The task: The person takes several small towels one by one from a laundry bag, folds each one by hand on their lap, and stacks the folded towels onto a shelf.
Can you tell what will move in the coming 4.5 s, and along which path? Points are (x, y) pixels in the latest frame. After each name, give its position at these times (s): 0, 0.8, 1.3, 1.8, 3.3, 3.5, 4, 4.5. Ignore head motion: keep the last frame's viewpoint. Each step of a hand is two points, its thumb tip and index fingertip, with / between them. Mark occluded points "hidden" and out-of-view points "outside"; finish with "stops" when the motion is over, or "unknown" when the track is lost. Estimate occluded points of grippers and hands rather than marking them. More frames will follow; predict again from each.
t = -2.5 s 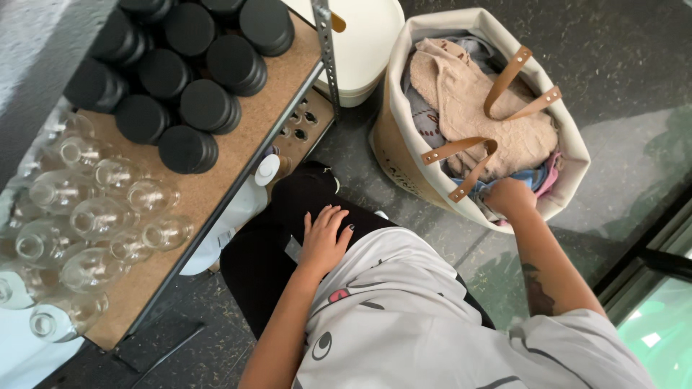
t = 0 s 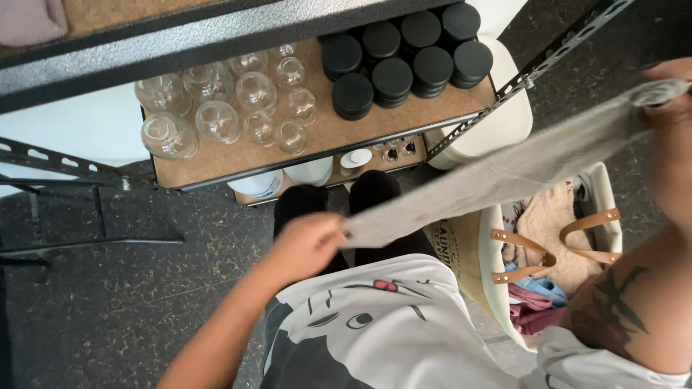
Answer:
grey towel with gold pattern: (503, 173) (362, 212) (350, 190) (492, 187) (339, 226) (332, 212) (326, 210) (330, 170)
left hand: (341, 236)/(340, 241) (160, 224)/(161, 211) (150, 222)/(156, 218) (338, 288)/(340, 286) (265, 280)/(269, 260) (263, 252)/(260, 227) (262, 252)/(261, 235) (214, 217)/(208, 205)
right hand: (667, 86)/(640, 78) (557, 169)/(561, 159) (544, 141)/(552, 132) unknown

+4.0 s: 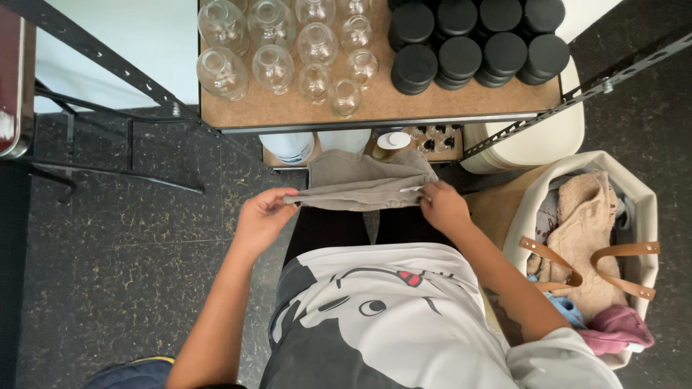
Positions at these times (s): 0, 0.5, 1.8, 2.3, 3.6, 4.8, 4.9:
grey towel with gold pattern: (362, 184) (393, 132) (375, 209) (375, 211) (379, 205) (371, 203) (371, 201)
left hand: (294, 210)/(296, 193) (267, 157)/(265, 142) (305, 177)/(301, 179) (309, 171)/(303, 176) (299, 178)/(307, 172) (293, 244)/(300, 234) (295, 233)/(297, 220)
right hand: (422, 201)/(422, 191) (533, 115)/(530, 106) (439, 179)/(439, 179) (434, 172)/(434, 173) (459, 174)/(450, 164) (451, 238)/(444, 232) (449, 233)/(445, 231)

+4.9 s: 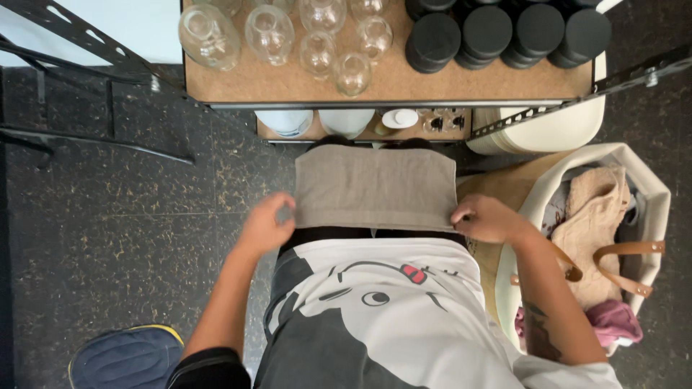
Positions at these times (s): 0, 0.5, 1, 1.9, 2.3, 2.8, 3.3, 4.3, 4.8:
left hand: (291, 218)/(294, 205) (365, 226)/(363, 221) (365, 229)/(361, 228) (314, 198)/(296, 210) (307, 200)/(298, 206) (311, 207)/(298, 216) (310, 141)/(305, 159) (297, 182)/(293, 190) (292, 173)/(290, 181)
right hand: (457, 226)/(452, 222) (396, 231)/(394, 218) (400, 235)/(404, 233) (449, 220)/(454, 224) (457, 215)/(462, 211) (453, 222)/(458, 209) (440, 152)/(445, 155) (406, 186)/(424, 156) (409, 179)/(425, 156)

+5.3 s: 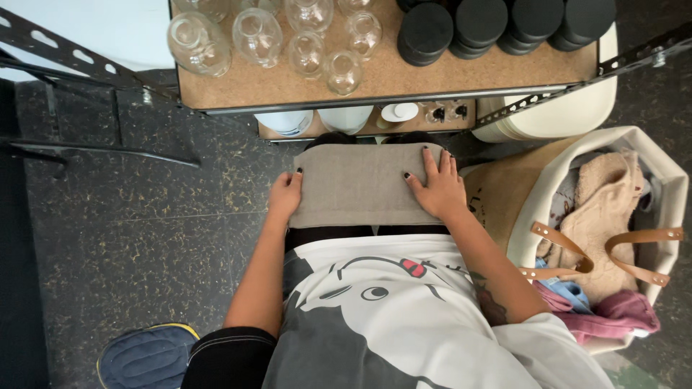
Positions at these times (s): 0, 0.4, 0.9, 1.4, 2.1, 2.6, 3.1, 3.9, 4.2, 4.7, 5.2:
grey towel with gold pattern: (371, 185) (369, 186) (404, 190) (419, 182) stops
left hand: (298, 172)/(299, 183) (299, 180)/(299, 187) (389, 168)/(383, 152) (409, 189)/(408, 174) (387, 225)/(404, 210) (385, 223)/(385, 197) (379, 224)/(384, 199) (433, 217)/(442, 206) (441, 219)/(444, 210) (442, 221)/(444, 213) (440, 228)/(442, 219)
right hand: (408, 177)/(427, 151) (395, 186)/(406, 158) (415, 162)/(413, 149) (422, 174)/(432, 156) (449, 182)/(454, 165) (444, 193)/(453, 180) (450, 198)/(455, 185) (442, 147)/(443, 148) (455, 142)/(452, 144) (456, 156)/(452, 153) (448, 161)/(446, 167)

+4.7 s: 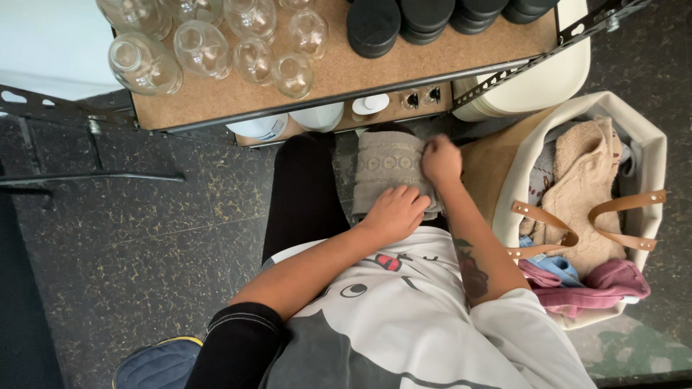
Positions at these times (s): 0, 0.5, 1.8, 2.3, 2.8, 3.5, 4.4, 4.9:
grey towel with gold pattern: (391, 171) (393, 172) (397, 177) (414, 179) (412, 182) (411, 186) (409, 186) (396, 164)
left hand: (423, 213)/(423, 204) (421, 220)/(422, 210) (357, 162)/(367, 150) (380, 211)/(388, 202) (376, 220)/(371, 202) (377, 224)/(378, 220) (366, 154)/(368, 150) (351, 149)/(354, 135)
right hand: (433, 143)/(429, 140) (427, 149)/(426, 155) (426, 184)/(403, 150) (452, 206)/(443, 198) (392, 230)/(383, 209) (377, 236)/(372, 219) (380, 230)/(372, 229) (419, 204)/(407, 184)

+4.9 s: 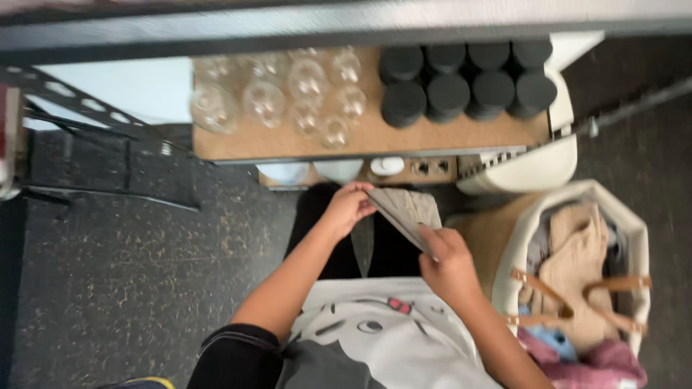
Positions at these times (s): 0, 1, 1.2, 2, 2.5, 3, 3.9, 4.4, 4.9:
grey towel with gold pattern: (407, 214) (353, 233) (350, 228) outside outside outside outside outside hidden
left hand: (367, 197)/(371, 185) (348, 216)/(372, 219) (331, 187)/(357, 189) outside outside outside outside outside (349, 184)/(365, 167)
right hand: (426, 251)/(417, 231) (426, 225)/(415, 187) (389, 242)/(383, 225) outside outside outside outside (339, 214)/(308, 183) (481, 270)/(480, 263)

